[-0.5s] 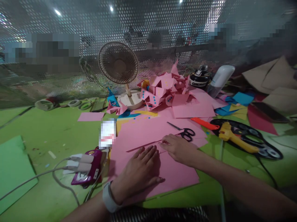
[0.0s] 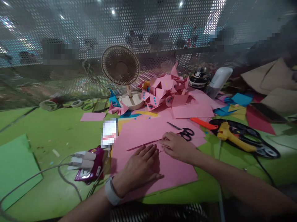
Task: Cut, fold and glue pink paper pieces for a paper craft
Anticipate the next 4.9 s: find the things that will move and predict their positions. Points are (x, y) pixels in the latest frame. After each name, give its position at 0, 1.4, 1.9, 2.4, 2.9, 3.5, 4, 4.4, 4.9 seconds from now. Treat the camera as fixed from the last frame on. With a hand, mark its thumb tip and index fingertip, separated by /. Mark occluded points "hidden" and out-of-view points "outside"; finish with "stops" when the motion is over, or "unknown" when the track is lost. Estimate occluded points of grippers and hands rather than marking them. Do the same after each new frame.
left hand: (163, 180)/(160, 150) (147, 166)/(148, 158) (155, 153)/(149, 155) (155, 154)/(150, 154) (156, 155)/(148, 158) (147, 148)/(141, 147) (156, 137)/(156, 139) (150, 148)/(154, 142) (151, 146)/(155, 142)
right hand: (165, 147)/(159, 145) (163, 152)/(159, 142) (162, 151)/(159, 141) (159, 152)/(161, 141) (159, 152)/(161, 141) (161, 147)/(161, 143) (161, 145)/(158, 140) stops

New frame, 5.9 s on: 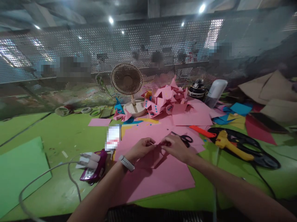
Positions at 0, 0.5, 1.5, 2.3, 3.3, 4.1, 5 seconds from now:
folded pink paper piece: (157, 149) (157, 149) (153, 142) (157, 139) (160, 140) (159, 140) (158, 144)
right hand: (163, 147)/(161, 146) (161, 144)/(161, 145) (164, 145)/(158, 143) (165, 140)/(162, 140) (166, 138)/(164, 139) (164, 138)/(165, 131) (163, 140)/(169, 145)

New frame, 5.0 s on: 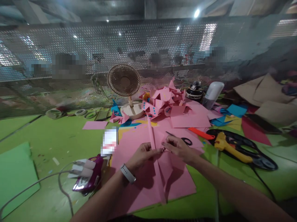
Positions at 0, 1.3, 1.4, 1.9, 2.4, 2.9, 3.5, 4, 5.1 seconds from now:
left hand: (163, 149)/(160, 156) (158, 150)/(159, 152) (157, 149)/(157, 152) (155, 146)/(153, 150) (156, 146)/(155, 150) (158, 145)/(157, 150) (156, 144)/(155, 149) (156, 144)/(153, 151) (159, 146)/(156, 152)
right hand: (163, 144)/(169, 149) (164, 143)/(169, 148) (165, 141)/(169, 147) (162, 147)/(166, 148) (162, 147)/(164, 149) (163, 145)/(165, 148) (165, 152)/(157, 149) (166, 154)/(157, 149) (161, 149)/(167, 156)

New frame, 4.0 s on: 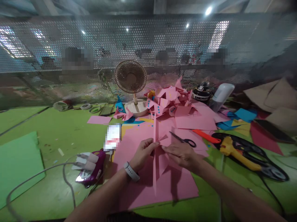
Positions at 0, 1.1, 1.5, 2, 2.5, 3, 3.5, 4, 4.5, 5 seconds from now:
folded pink paper piece: (159, 149) (161, 149) (160, 150) (160, 148) (159, 147) (158, 144) (160, 143) (161, 140) (164, 138) (165, 137)
left hand: (160, 143)/(156, 150) (163, 145)/(160, 151) (162, 145)/(159, 150) (164, 146)/(162, 151) (163, 145)/(160, 150) (162, 143)/(159, 146) (164, 149)/(160, 146) (167, 149)/(160, 146) (168, 151)/(160, 145) (169, 150)/(161, 146)
right hand: (169, 154)/(161, 148) (165, 149)/(170, 156) (165, 150)/(170, 156) (164, 149)/(169, 156) (163, 150)/(166, 156) (164, 151)/(163, 153) (166, 149)/(169, 153) (164, 146)/(162, 150) (165, 145)/(163, 149) (166, 144)/(164, 145)

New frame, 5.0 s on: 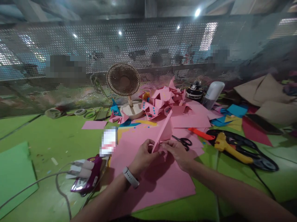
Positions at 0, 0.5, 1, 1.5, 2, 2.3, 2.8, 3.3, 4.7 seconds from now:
folded pink paper piece: (161, 138) (161, 138) (157, 144) (159, 135) (159, 140) (156, 146) (151, 149) (151, 146) (151, 143)
left hand: (165, 151)/(157, 147) (163, 152)/(156, 147) (150, 166)/(152, 158) (149, 141)/(148, 135) unknown
right hand: (162, 145)/(160, 146) (162, 144)/(161, 147) (166, 141)/(163, 140) (171, 132)/(170, 135) (159, 150)/(162, 150) (157, 153)/(159, 154) (161, 159)/(153, 160) (159, 159)/(157, 160) (161, 145)/(162, 153)

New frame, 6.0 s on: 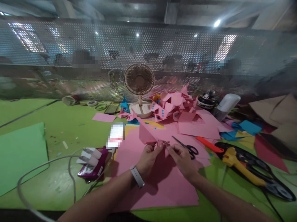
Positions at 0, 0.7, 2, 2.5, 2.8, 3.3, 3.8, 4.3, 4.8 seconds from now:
folded pink paper piece: (159, 144) (159, 144) (157, 143) (157, 142) (157, 142) (159, 144) (163, 141) (165, 140) (168, 136)
left hand: (165, 143)/(166, 143) (164, 143)/(166, 143) (161, 142)/(164, 142) (159, 141)/(163, 141) (160, 140)/(163, 140) (163, 144)/(164, 146) (169, 152)/(169, 158) (167, 150)/(165, 156) (162, 146)/(161, 149)
right hand: (168, 147)/(168, 156) (167, 148)/(169, 155) (166, 149)/(166, 158) (162, 153)/(164, 161) (166, 150)/(165, 156) (166, 152)/(170, 159) (170, 147)/(172, 154) (173, 143)/(174, 151) (175, 143)/(173, 148)

